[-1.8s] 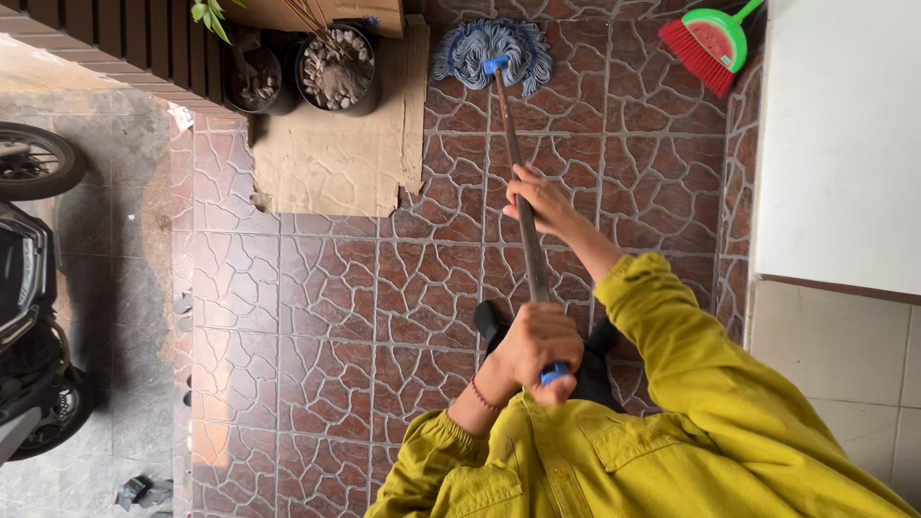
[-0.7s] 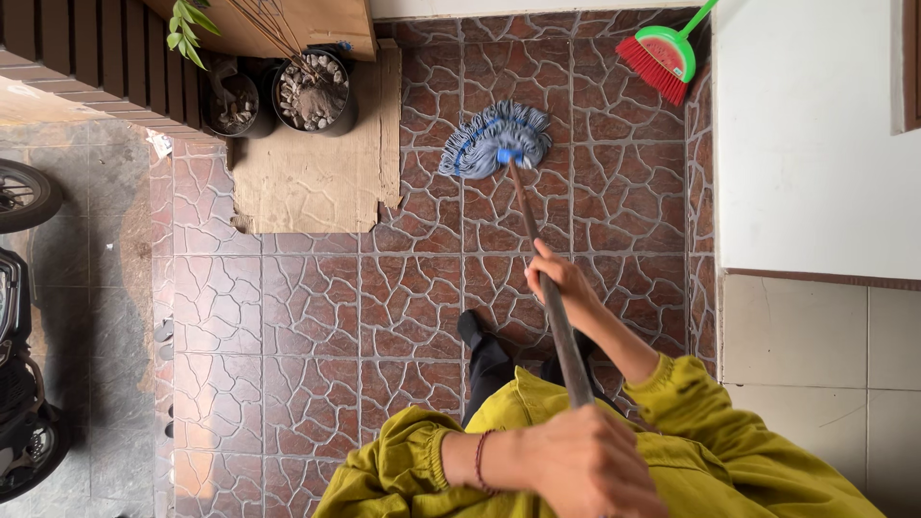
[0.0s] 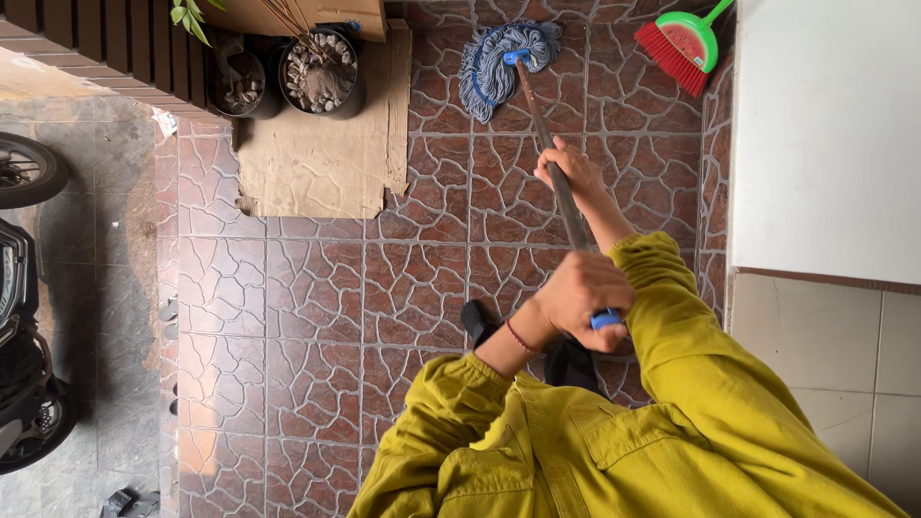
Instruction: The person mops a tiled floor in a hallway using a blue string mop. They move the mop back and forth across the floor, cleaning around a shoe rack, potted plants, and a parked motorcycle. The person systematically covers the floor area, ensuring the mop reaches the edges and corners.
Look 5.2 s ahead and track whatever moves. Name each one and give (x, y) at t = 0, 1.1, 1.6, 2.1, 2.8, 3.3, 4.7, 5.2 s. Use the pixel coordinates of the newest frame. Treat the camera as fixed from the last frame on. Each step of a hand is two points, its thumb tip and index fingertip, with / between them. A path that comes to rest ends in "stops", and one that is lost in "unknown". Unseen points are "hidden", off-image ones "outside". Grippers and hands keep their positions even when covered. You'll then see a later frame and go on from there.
blue string mop with long handle: (543, 129) (583, 253) (590, 150) (593, 181) (632, 271) (631, 210) (664, 306) (720, 273)
left hand: (622, 329)/(608, 309) outside (668, 376)/(655, 355) (644, 420)/(638, 403) outside outside/(715, 495) outside outside
right hand: (538, 174)/(544, 169) (576, 284)/(577, 281) (579, 197)/(582, 191) (569, 235)/(582, 224) (603, 313)/(620, 312) (603, 261)/(611, 263) (606, 330)/(617, 342) (658, 299)/(670, 306)

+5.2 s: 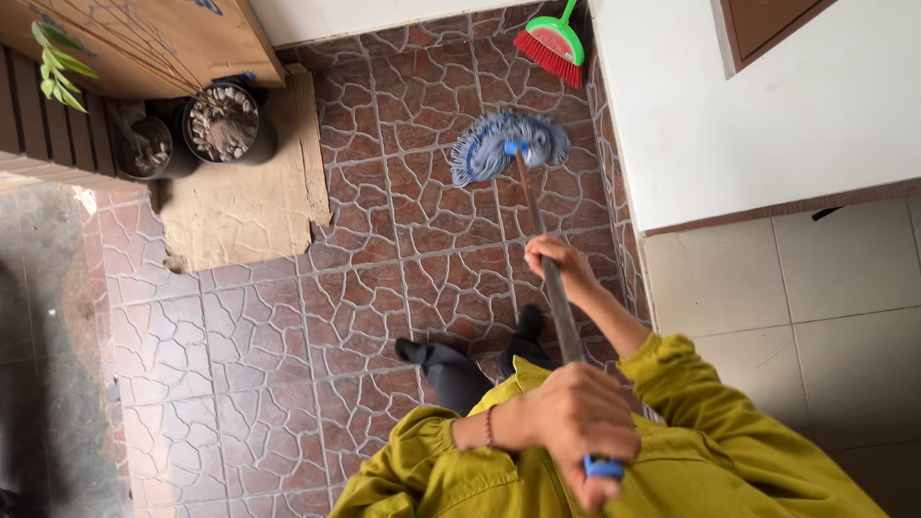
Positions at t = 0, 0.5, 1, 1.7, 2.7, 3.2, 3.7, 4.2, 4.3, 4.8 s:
blue string mop with long handle: (535, 216) (534, 266) (513, 429) (635, 352) outside (526, 463) (502, 333) (487, 508) outside outside
left hand: (614, 483)/(604, 449) outside/(586, 510) outside outside outside outside outside outside outside outside
right hand: (524, 260)/(534, 264) (527, 309)/(541, 302) (490, 448)/(512, 444) (611, 354)/(622, 361) outside (530, 453)/(530, 447) (513, 349)/(511, 333) (490, 504)/(498, 477) outside outside

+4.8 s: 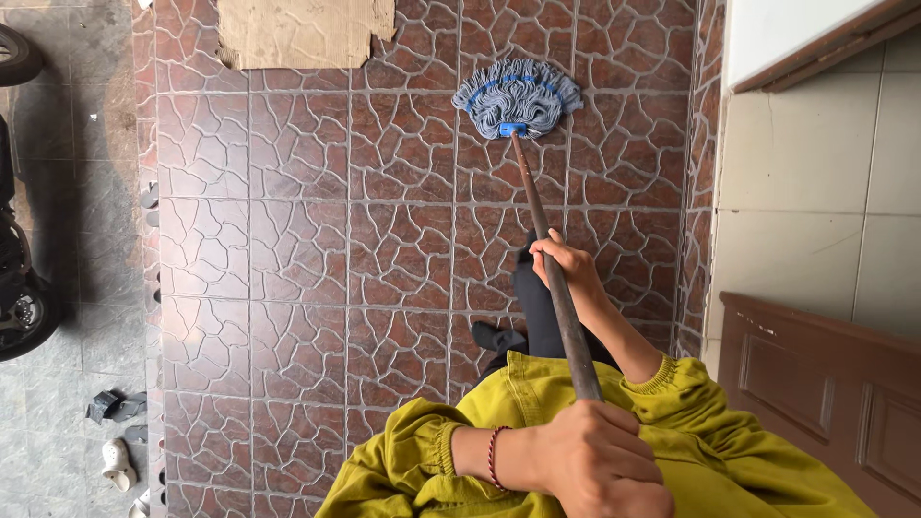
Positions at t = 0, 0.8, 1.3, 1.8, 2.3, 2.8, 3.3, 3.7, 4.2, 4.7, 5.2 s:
blue string mop with long handle: (537, 211) (517, 42) (446, 130) (422, 144) (431, 18) (428, 22) (338, 159) (343, 150) (385, 8) (350, 65) (312, 162)
left hand: (650, 504)/(628, 492) (583, 227)/(576, 218) (501, 376)/(488, 365) (451, 399)/(446, 372) (470, 195)/(462, 188) (468, 194)/(462, 189) (253, 423)/(252, 412) (272, 404)/(287, 395) (325, 174)/(330, 167) (231, 269)/(232, 249) (119, 400)/(141, 384)
right hand: (536, 256)/(536, 249) (525, 117)/(524, 95) (455, 191)/(464, 189) (445, 200)/(446, 194) (456, 99)/(456, 89) (453, 101)/(455, 87) (356, 228)/(375, 225) (373, 205)/(380, 205) (417, 85)/(419, 82) (369, 148)/(379, 139) (314, 219)/(324, 217)

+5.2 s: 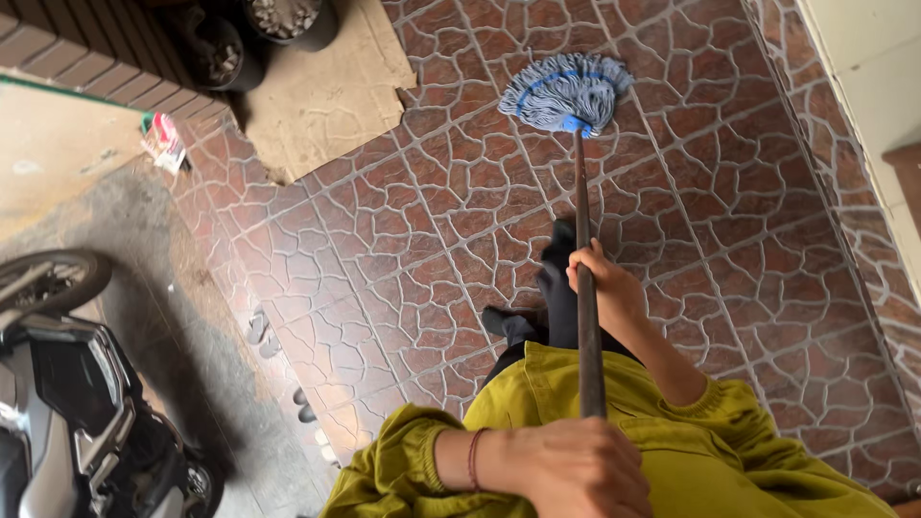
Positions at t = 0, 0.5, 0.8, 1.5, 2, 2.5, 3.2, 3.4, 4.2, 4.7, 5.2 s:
blue string mop with long handle: (583, 213) (623, 64) (634, 19) (548, 182) (612, 109) (666, 32) (505, 133) (517, 132) (691, 95) (594, 147) (528, 215)
left hand: outside/(620, 511) (628, 288)/(619, 264) (647, 231)/(636, 210) (439, 475)/(442, 453) (515, 344)/(516, 316) (577, 230)/(579, 213) (282, 328)/(297, 305) (294, 331)/(314, 322) (559, 263)/(566, 251) (368, 313)/(377, 291) (277, 388)/(291, 374)
right hand: (565, 271)/(575, 264) (601, 134)/(603, 127) (610, 107)/(616, 95) (513, 239)/(521, 243) (576, 174)/(579, 167) (612, 122)/(625, 109) (461, 194)/(468, 187) (472, 194)/(478, 184) (622, 159)/(636, 151) (530, 192)/(543, 197) (482, 245)/(484, 243)

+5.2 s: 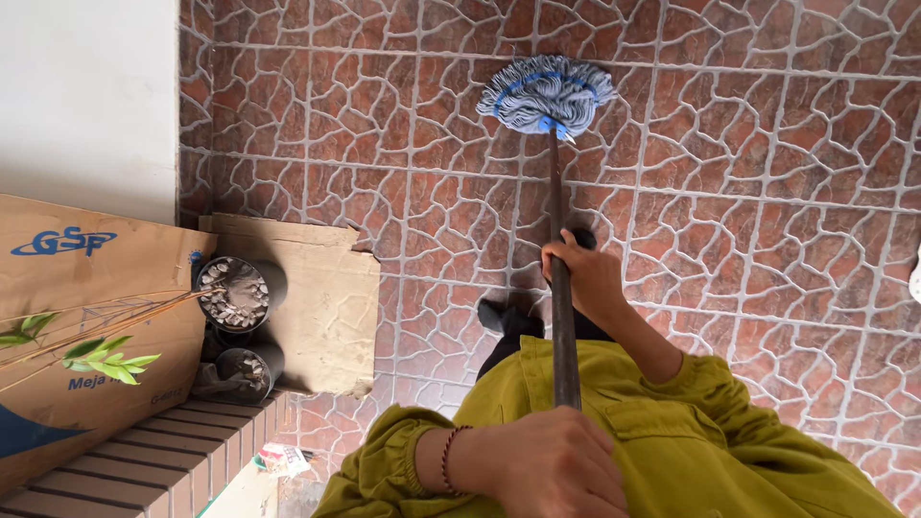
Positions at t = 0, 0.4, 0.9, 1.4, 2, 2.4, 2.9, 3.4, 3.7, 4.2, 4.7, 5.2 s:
blue string mop with long handle: (555, 209) (638, 94) (675, 63) (702, 233) (739, 176) (766, 39) (817, 82) (827, 239) (850, 230) (867, 69) (897, 100) outside
left hand: outside/(590, 507) (745, 350)/(717, 324) (781, 285)/(764, 274) outside (885, 475)/(862, 442) (880, 260)/(857, 240) outside outside outside outside outside outside
right hand: (548, 261)/(547, 258) (612, 157)/(614, 149) (638, 139)/(647, 127) (656, 291)/(669, 278) (696, 221)/(698, 214) (716, 113)/(715, 101) (735, 159)/(749, 152) (772, 298)/(781, 290) (780, 274)/(789, 270) (786, 138)/(790, 127) (797, 178)/(808, 164) (883, 313)/(906, 304)

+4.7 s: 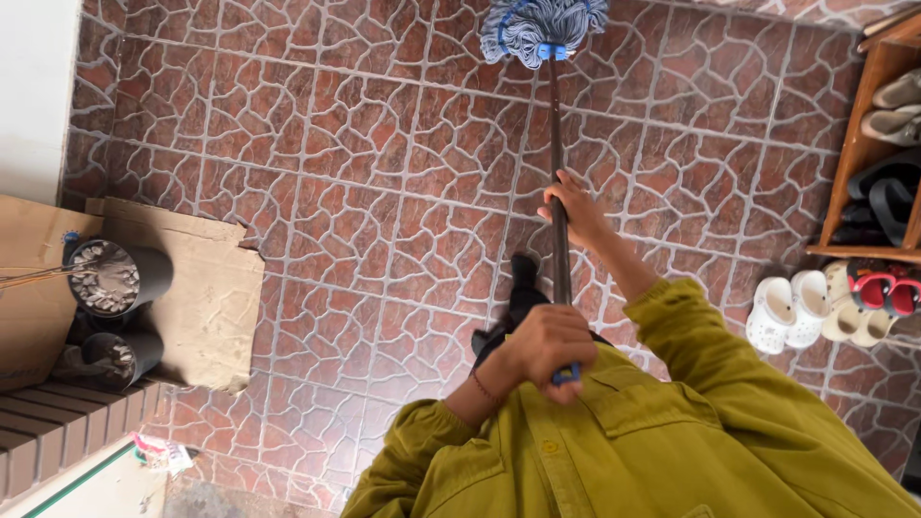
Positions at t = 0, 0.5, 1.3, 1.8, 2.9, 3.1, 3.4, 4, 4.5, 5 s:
blue string mop with long handle: (555, 148) (550, 285) (603, 107) (631, 104) (666, 191) (693, 125) (713, 78) (736, 224) (733, 312) (763, 163)
left hand: (580, 386)/(569, 362) outside (631, 319)/(612, 303) (687, 328)/(671, 311) (748, 473)/(732, 438) (784, 354)/(757, 330) (813, 273)/(785, 246) outside/(817, 490) outside (850, 415)/(818, 368)
right hand: (541, 211)/(552, 200) (536, 333)/(552, 326) (571, 160)/(578, 152) (596, 171)/(612, 165) (634, 237)/(641, 237) (650, 178)/(659, 177) (659, 145)/(669, 137) (675, 274)/(691, 268) (674, 340)/(689, 353) (693, 219)/(707, 215)

